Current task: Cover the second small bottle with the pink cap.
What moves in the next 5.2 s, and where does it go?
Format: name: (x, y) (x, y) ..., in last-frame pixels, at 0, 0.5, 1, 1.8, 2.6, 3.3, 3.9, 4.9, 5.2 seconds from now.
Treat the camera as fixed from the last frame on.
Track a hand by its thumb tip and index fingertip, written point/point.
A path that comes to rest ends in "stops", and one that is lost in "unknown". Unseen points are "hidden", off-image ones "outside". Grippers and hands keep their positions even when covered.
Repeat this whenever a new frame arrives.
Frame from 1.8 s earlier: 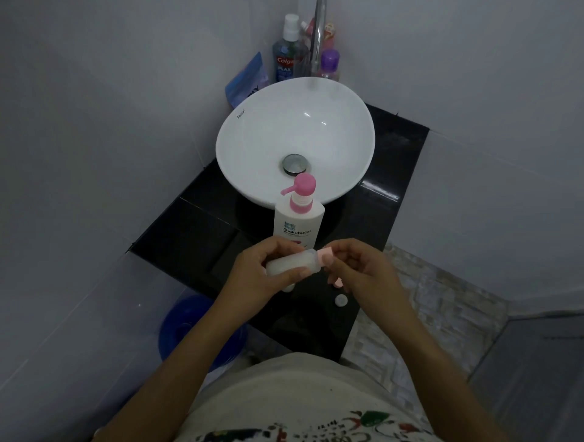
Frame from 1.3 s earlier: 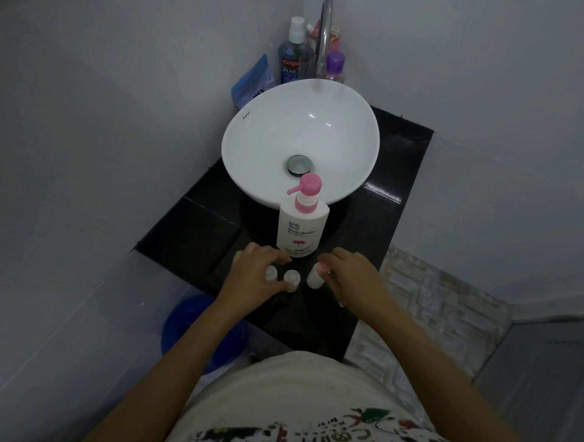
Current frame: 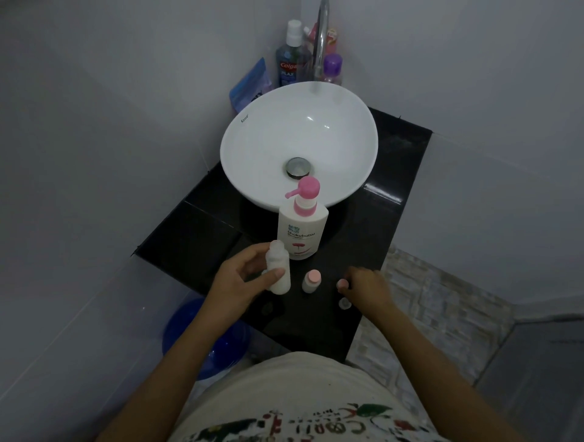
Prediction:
small translucent bottle: (278, 268) (296, 269) (293, 267) (298, 268) (303, 272) (302, 275) (301, 268) (284, 281) (285, 281)
small pink cap: (343, 285) (343, 247) (331, 257) (335, 261) (341, 265) (339, 269) (337, 261) (287, 273) (287, 274)
left hand: (280, 273)/(279, 245) (296, 270)/(299, 250) (300, 267)/(306, 251) (309, 269)/(314, 251) (314, 271)/(321, 253) (313, 274)/(319, 254) (315, 272)/(317, 252) (264, 298)/(261, 269) (270, 293)/(269, 273)
right hand: (340, 280)/(347, 280) (345, 253)/(342, 240) (335, 265)/(331, 246) (340, 251)/(334, 255) (345, 249)/(336, 259) (344, 262)/(336, 266) (333, 263)/(328, 259) (291, 277)/(287, 260) (291, 275)/(293, 252)

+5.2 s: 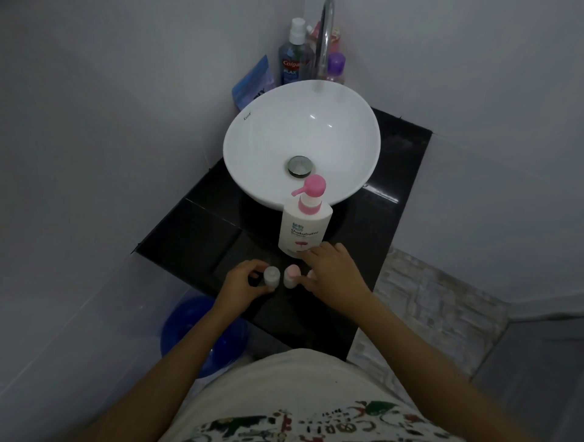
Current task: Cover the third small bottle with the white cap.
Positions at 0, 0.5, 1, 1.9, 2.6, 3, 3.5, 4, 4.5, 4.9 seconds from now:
small translucent bottle: (271, 278) (262, 265) (286, 257) (297, 255) (298, 255) (298, 254) (298, 251) (272, 267) (270, 277) (270, 277)
small white cap: hidden (347, 302) (347, 283) (339, 244) (339, 248) (338, 246) (335, 239) (284, 253) (270, 270) (270, 270)
left hand: (272, 291)/(272, 271) (265, 279)/(262, 260) (280, 267)/(283, 242) (289, 260)/(299, 242) (289, 259)/(299, 241) (290, 256)/(299, 239) (291, 258)/(297, 237) (279, 284)/(279, 255) (273, 290)/(273, 268) (267, 249)/(266, 223)
right hand: (295, 273)/(296, 250) (343, 302)/(349, 292) (343, 280)/(344, 278) (341, 248)/(336, 226) (337, 250)/(334, 237) (339, 241)/(333, 238) (332, 242)/(327, 236) (306, 258)/(308, 232) (335, 257)/(337, 249) (325, 245)/(330, 223)

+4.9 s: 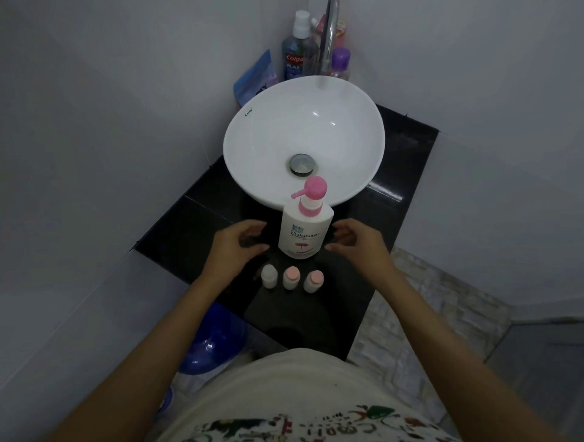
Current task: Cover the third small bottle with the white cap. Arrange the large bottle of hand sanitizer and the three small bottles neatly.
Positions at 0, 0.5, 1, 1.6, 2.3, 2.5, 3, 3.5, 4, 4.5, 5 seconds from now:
large white bottle with pink pump: (306, 227) (294, 225) (164, 194) (137, 197) stops
small translucent bottle: (290, 281) (290, 281) (290, 281) (290, 281) (290, 281) (290, 281) (287, 276) (207, 231) (183, 229) stops
small pink cap: (292, 273) (292, 273) (292, 273) (292, 273) (292, 273) (292, 273) (289, 270) (207, 218) (175, 218) stops
small translucent bottle: (269, 279) (269, 279) (269, 279) (269, 279) (269, 279) (269, 279) (264, 276) (181, 247) (168, 242) stops
small white cap: (269, 272) (269, 272) (269, 272) (269, 272) (269, 272) (269, 272) (264, 270) (173, 240) (162, 236) stops
left hand: (266, 250)/(265, 223) (283, 245)/(282, 225) (179, 220)/(163, 209) (151, 217)/(133, 213) (228, 260)/(220, 249) (275, 297)/(268, 259) (269, 284)/(267, 267) (184, 250)/(172, 238) (173, 244)/(165, 237) (178, 250)/(163, 240) (243, 293)/(234, 272)
right hand: (325, 248)/(331, 225) (308, 244)/(306, 227) (200, 208)/(194, 197) (169, 203)/(159, 190) (271, 240)/(275, 238) (289, 289)/(297, 259) (286, 276)/(291, 266) (205, 232)/(209, 223) (176, 227)/(180, 221) (185, 231)/(183, 215) (301, 263)/(313, 242)

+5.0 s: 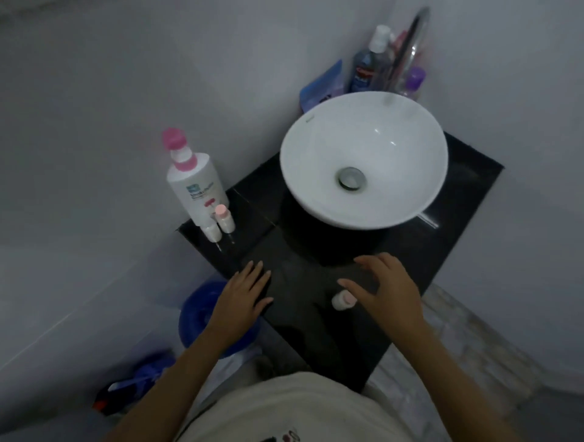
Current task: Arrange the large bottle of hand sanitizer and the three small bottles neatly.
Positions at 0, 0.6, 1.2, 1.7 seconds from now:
small translucent bottle: (342, 301) (340, 300) (251, 220) (240, 215)
small pink cap: (349, 297) (348, 293) (253, 209) (237, 204)
right hand: (340, 282)/(355, 262) (339, 301)/(346, 293) (252, 223)/(255, 215) (239, 216)/(241, 209)

